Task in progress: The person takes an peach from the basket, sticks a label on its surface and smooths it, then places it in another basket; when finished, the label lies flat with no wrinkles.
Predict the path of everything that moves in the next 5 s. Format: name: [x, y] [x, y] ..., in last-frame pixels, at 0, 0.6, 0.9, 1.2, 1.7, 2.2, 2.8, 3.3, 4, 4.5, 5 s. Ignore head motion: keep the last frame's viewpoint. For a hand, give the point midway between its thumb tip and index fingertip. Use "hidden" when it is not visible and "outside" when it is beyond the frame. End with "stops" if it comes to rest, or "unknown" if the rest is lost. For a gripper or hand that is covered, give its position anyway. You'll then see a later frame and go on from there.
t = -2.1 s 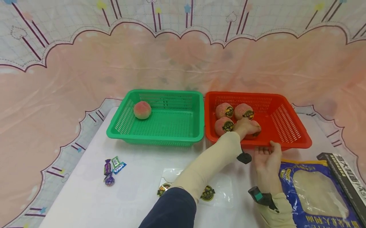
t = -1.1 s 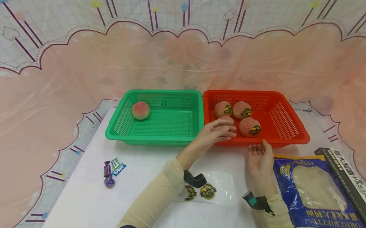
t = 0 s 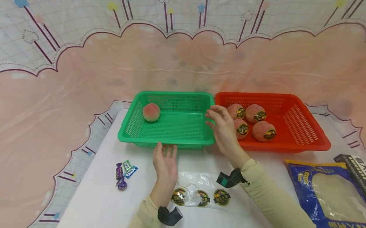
pink peach: [151, 112] [151, 112] [151, 112] [151, 112] [151, 113] [151, 110] [163, 108] [188, 122] [216, 145] [219, 160] [219, 160]
left hand: [156, 142] [158, 143] [158, 144] [157, 144] [157, 143] [157, 143] [157, 143] [157, 143] [157, 143] [157, 143] [190, 154]
right hand: [207, 109] [164, 102] [156, 104] [153, 103] [148, 107] [149, 105] [161, 102] [188, 115] [217, 139] [220, 154] [219, 155]

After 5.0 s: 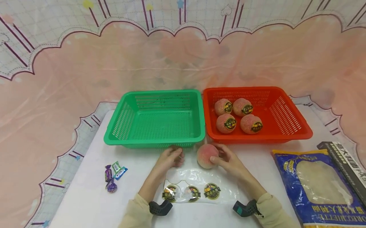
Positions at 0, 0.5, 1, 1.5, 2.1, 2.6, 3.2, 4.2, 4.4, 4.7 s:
round black and yellow label: [212, 191] [212, 191] [212, 191] [215, 193] [214, 174] [211, 162] [209, 158] stops
left hand: [179, 152] [189, 172] [190, 172] [190, 172] [203, 174] [200, 163] [199, 158] [201, 151] [205, 152] [205, 153]
right hand: [207, 151] [210, 153] [218, 182] [213, 190] [212, 173] [211, 162] [212, 159] [206, 149] [202, 150] [200, 149]

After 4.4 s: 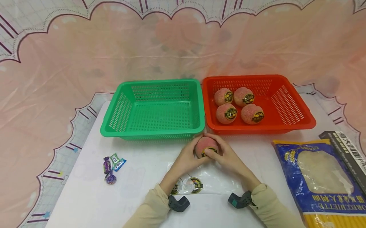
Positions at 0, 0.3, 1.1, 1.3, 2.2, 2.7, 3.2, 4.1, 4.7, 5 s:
right hand: [202, 142] [199, 141] [202, 137] [205, 136] [203, 139] [204, 142] [202, 143] [209, 139] [267, 126] [270, 124]

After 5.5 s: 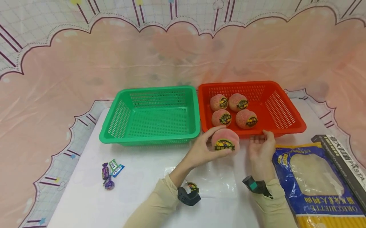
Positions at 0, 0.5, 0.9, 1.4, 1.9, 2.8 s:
pink peach: [225, 142] [247, 108] [252, 101] [260, 102] [262, 103] hidden
round black and yellow label: [224, 146] [248, 106] [255, 98] [263, 99] [266, 100] hidden
left hand: [225, 139] [245, 101] [252, 95] [259, 97] [260, 99] unknown

